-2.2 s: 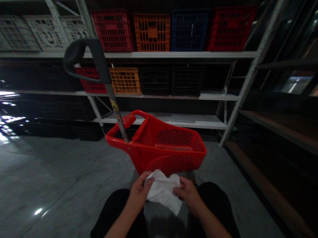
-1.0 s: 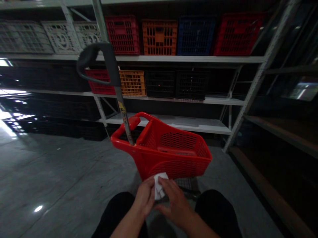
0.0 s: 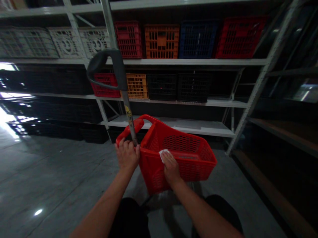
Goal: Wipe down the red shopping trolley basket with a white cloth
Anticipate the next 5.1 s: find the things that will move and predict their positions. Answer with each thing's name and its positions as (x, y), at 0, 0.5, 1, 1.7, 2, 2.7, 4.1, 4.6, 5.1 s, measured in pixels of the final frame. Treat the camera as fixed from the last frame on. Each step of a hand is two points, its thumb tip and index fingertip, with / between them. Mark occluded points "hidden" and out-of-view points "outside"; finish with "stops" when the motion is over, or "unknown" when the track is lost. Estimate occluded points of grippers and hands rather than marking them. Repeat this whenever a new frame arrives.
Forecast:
red shopping trolley: (170, 156) (169, 155) (172, 153) (167, 153) (163, 152) (160, 150) (159, 151) stops
white cloth: (163, 155) (183, 157) (164, 150) (204, 161) (187, 157) (205, 163) (199, 171) (204, 157) (193, 168)
left hand: (140, 146)/(135, 145) (141, 146)/(136, 145) (145, 143)/(140, 142) (149, 144)/(141, 134) (184, 153)/(179, 153) (180, 154)/(174, 158) (171, 158)/(167, 162) (166, 157)/(163, 161) (197, 176)/(187, 176)
right hand: (167, 161)/(160, 153) (190, 167)/(181, 158) (169, 158)/(163, 149) (207, 168)/(201, 159) (191, 168)/(185, 160) (206, 169)/(203, 165) (200, 174)/(197, 173) (206, 159)/(203, 158) (197, 171)/(192, 170)

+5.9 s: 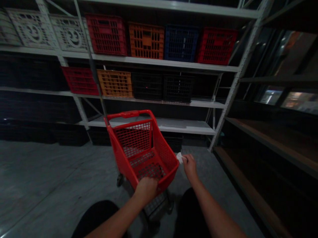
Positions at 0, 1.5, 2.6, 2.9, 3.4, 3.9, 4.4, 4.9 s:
white cloth: (179, 157) (166, 157) (152, 172) (158, 159) (147, 174) (146, 158) (157, 149) (154, 153)
left hand: (159, 188)/(155, 187) (142, 188)/(134, 186) (151, 195)/(144, 191) (148, 200)/(140, 194) (141, 198)/(135, 193) (143, 173)/(138, 172) (142, 173)/(137, 175) (136, 176)/(133, 177)
right hand: (185, 157)/(182, 158) (168, 158)/(164, 158) (154, 177)/(148, 174) (160, 161)/(156, 160) (151, 176)/(147, 176) (150, 159)/(146, 156) (160, 152)/(156, 149) (158, 157)/(155, 155)

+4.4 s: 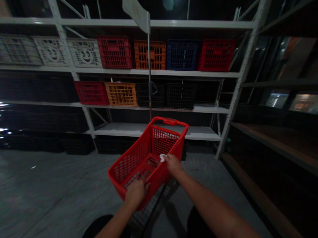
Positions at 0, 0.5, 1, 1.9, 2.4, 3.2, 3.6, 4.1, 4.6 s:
red shopping trolley: (150, 163) (152, 164) (154, 166) (156, 164) (158, 166) (157, 165) (157, 164) (150, 167) (135, 164)
white cloth: (162, 157) (160, 161) (195, 133) (199, 134) (203, 143) (205, 136) (181, 148) (196, 135) (180, 143)
left hand: (148, 183)/(143, 185) (143, 186)/(139, 187) (137, 185)/(133, 186) (135, 184)/(131, 187) (136, 184)/(132, 187) (136, 184)/(131, 188) (133, 182)/(130, 184) (117, 183)/(116, 183) (157, 155)/(154, 160)
right hand: (166, 161)/(162, 157) (164, 165)/(160, 163) (200, 133)/(198, 132) (201, 135)/(199, 134) (204, 146)/(203, 144) (204, 141)/(204, 141) (182, 152)/(182, 153) (201, 137)/(199, 136) (181, 145)/(182, 146)

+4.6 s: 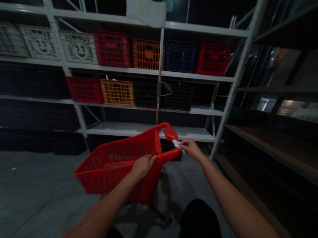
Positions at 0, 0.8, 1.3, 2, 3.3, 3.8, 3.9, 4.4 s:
red shopping trolley: (132, 165) (130, 164) (131, 163) (128, 167) (134, 163) (136, 162) (136, 162) (140, 163)
white cloth: (177, 144) (168, 142) (183, 151) (173, 141) (167, 135) (163, 140) (171, 134) (161, 155)
left hand: (155, 156)/(152, 161) (155, 160)/(147, 161) (161, 157)/(153, 157) (157, 163)/(148, 164) (147, 167)/(143, 164) (138, 168)/(136, 168) (138, 168)/(138, 162) (164, 162)/(158, 166)
right hand: (179, 146)/(179, 147) (171, 141)/(169, 143) (182, 153)/(181, 153) (174, 142)/(173, 142) (167, 132)/(167, 134) (166, 141)/(167, 141) (171, 136)/(171, 137) (167, 154)/(163, 153)

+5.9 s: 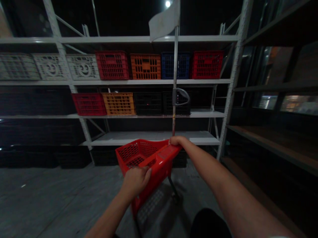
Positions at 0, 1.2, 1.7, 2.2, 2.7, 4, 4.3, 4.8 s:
red shopping trolley: (147, 167) (150, 166) (151, 168) (153, 169) (150, 170) (145, 167) (141, 167) (139, 168)
white cloth: (170, 142) hidden (180, 150) (200, 160) (162, 164) (180, 152) (172, 157) (165, 160)
left hand: (150, 169)/(148, 174) (143, 171)/(141, 180) (142, 172)/(139, 180) (145, 172)/(141, 181) (144, 172)/(139, 180) (128, 167)/(130, 163) (160, 160)/(156, 163) (156, 160)/(153, 163)

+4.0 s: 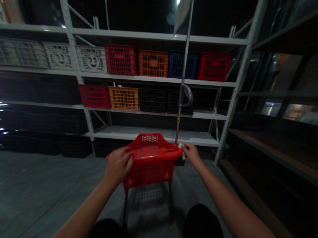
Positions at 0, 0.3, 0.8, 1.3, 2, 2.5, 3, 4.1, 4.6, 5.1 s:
red shopping trolley: (148, 159) (144, 159) (143, 160) (144, 161) (148, 156) (151, 154) (150, 154) (153, 159) (156, 159) (162, 157)
white cloth: (182, 149) (174, 153) (167, 155) (171, 155) (176, 155) (166, 170) (167, 170) (167, 141) (159, 145) (158, 158)
left hand: (133, 158)/(134, 154) (163, 154)/(159, 157) (159, 154)/(156, 157) (161, 152)/(158, 156) (160, 151)/(157, 155) (161, 150)/(157, 153) (155, 152)/(153, 155) (146, 156)/(147, 159) (139, 153)/(145, 149) (146, 152)/(147, 152)
right hand: (184, 145)/(182, 146) (174, 150)/(173, 153) (168, 154)/(168, 157) (166, 155)/(169, 156) (179, 160)/(176, 154) (174, 172)/(172, 170) (173, 166)/(170, 166) (175, 132)/(171, 134) (163, 140)/(160, 140) (160, 157)/(157, 154)

